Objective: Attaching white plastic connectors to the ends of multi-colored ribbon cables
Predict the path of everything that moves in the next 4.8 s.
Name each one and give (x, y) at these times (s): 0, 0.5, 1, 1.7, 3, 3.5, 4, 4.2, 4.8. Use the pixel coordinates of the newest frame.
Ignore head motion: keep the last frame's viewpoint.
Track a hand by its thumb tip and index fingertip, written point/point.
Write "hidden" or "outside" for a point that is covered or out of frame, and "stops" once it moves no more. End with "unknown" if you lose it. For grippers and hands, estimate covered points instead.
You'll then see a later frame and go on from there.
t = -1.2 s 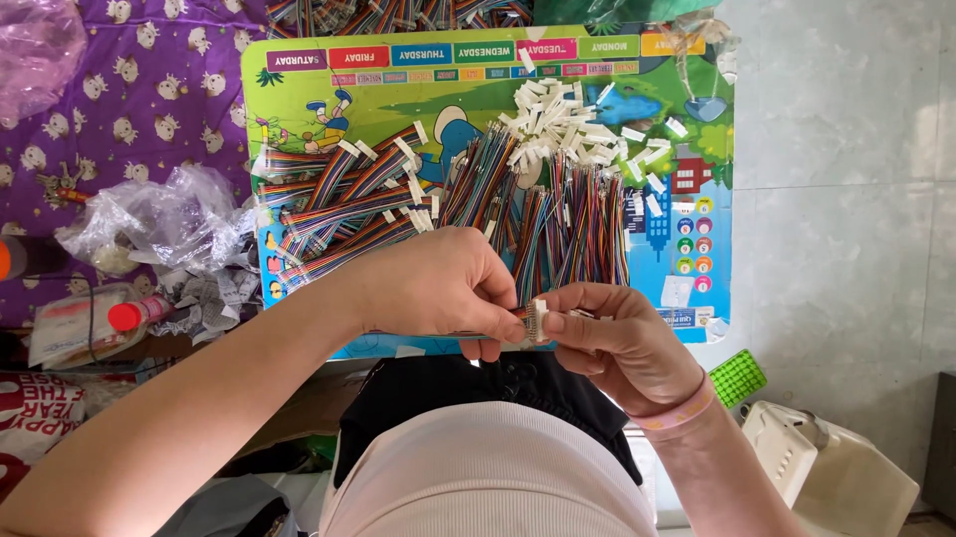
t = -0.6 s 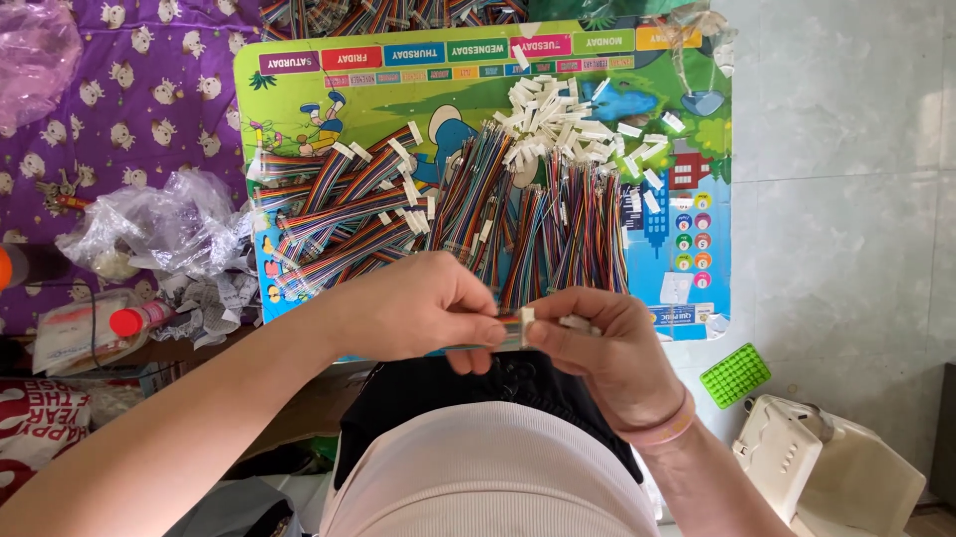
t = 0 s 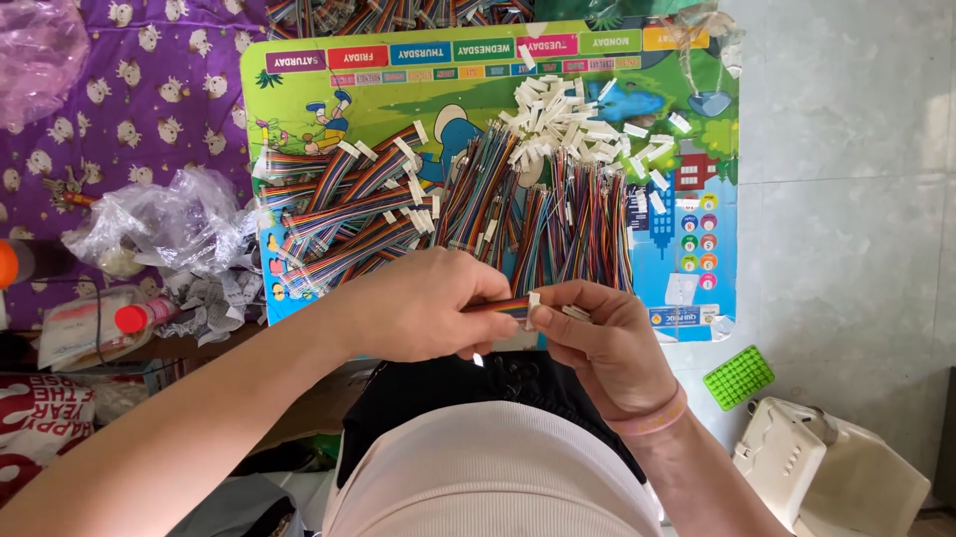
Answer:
multi-colored ribbon cable: (485, 310) (485, 304) (487, 299) (484, 300) (446, 217) stops
multi-colored ribbon cable: hidden hidden hidden hidden (557, 242) (525, 241) (505, 225) (524, 213) (487, 221)
handful of white plastic connectors: (577, 313) (565, 308) (558, 304) hidden (606, 303) (587, 325) (567, 349) hidden hidden
left hand: (507, 324)/(483, 349) (509, 309)/(485, 336) (499, 309)/(486, 321) (500, 284)/(490, 303) (474, 300)/(459, 275) (513, 287)/(513, 276) (521, 288)/(511, 295) (544, 312)/(557, 291) (529, 262)/(543, 261)
right hand: (531, 317)/(528, 307) (521, 309)/(520, 299) (520, 300)/(515, 290) (533, 296)/(522, 281) (592, 259)/(566, 255) (523, 314)/(511, 319) (543, 316)/(519, 325) (537, 315)/(518, 318) (528, 320)/(524, 340)

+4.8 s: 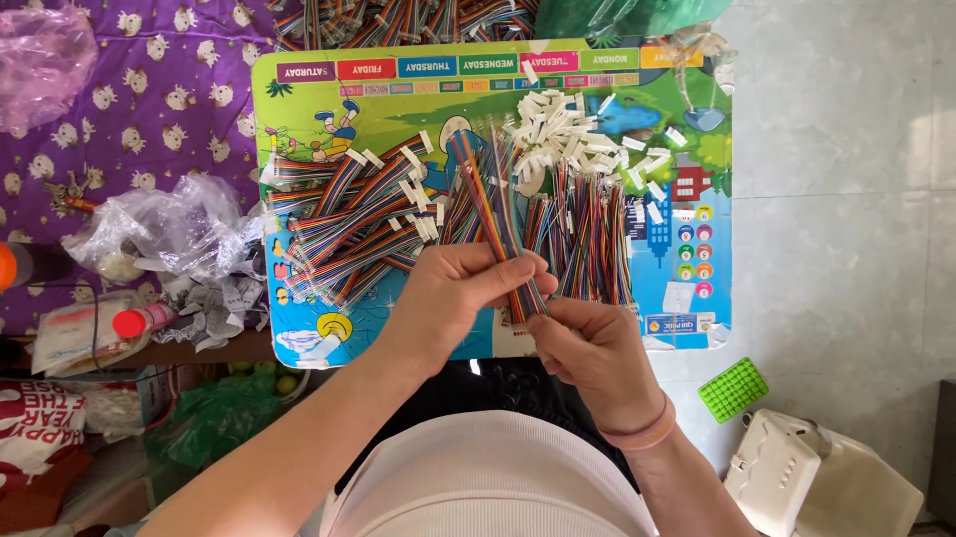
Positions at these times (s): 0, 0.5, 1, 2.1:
multi-colored ribbon cable: (496, 227) (503, 300) (504, 331) (464, 344)
left hand: (538, 266)/(551, 264) (535, 241)/(548, 241) (551, 289)/(511, 313) (525, 320)/(528, 339)
right hand: (534, 324)/(530, 343) (562, 317)/(599, 369) (561, 252)/(534, 265) (550, 295)/(527, 257)

